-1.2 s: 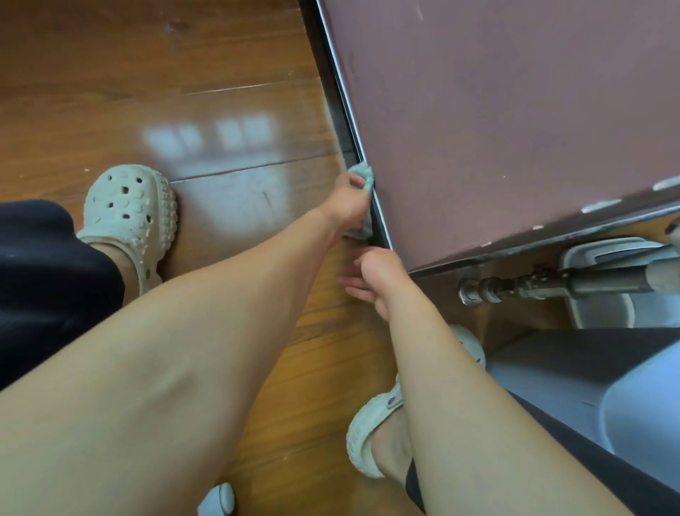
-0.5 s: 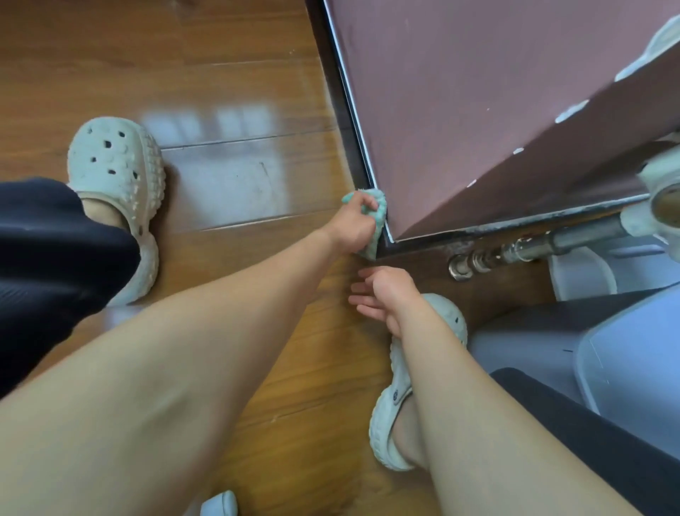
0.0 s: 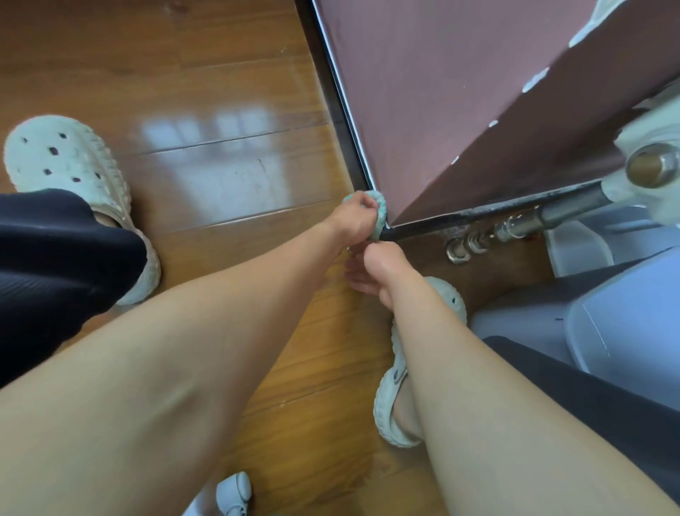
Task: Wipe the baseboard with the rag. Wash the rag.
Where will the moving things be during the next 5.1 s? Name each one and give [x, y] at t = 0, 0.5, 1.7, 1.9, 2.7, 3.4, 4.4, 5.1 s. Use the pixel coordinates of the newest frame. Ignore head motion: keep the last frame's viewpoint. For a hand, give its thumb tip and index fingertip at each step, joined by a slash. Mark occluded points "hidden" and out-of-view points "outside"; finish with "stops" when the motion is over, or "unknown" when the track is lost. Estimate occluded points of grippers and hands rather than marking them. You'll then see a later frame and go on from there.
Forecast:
green and white rag: [377, 213] [364, 230] [392, 237] [388, 240] [413, 241] [366, 247] [457, 400] [618, 406]
left hand: [369, 214]/[378, 210] [348, 222]/[369, 217] [360, 234]/[369, 238] [356, 238]/[370, 241] [325, 241]/[337, 239] [339, 256]/[349, 251] [440, 342]/[419, 329] [600, 356]/[579, 298]
right hand: [364, 253]/[351, 248] [369, 253]/[364, 250] [416, 226]/[425, 220] [400, 231]/[403, 222] [429, 227]/[429, 228] [369, 261]/[368, 243] [477, 394]/[522, 427] [676, 426]/[650, 389]

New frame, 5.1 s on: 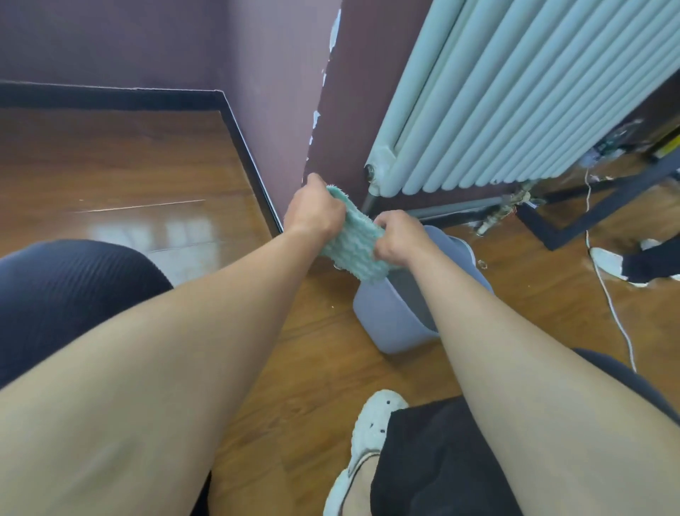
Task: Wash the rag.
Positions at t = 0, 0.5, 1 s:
green and white rag: [356, 240] [392, 296] [383, 298]
left hand: [325, 202]/[324, 193] [362, 286]/[367, 286] [387, 271]/[374, 266]
right hand: [382, 250]/[373, 241] [416, 260]/[414, 269] [388, 262]/[390, 269]

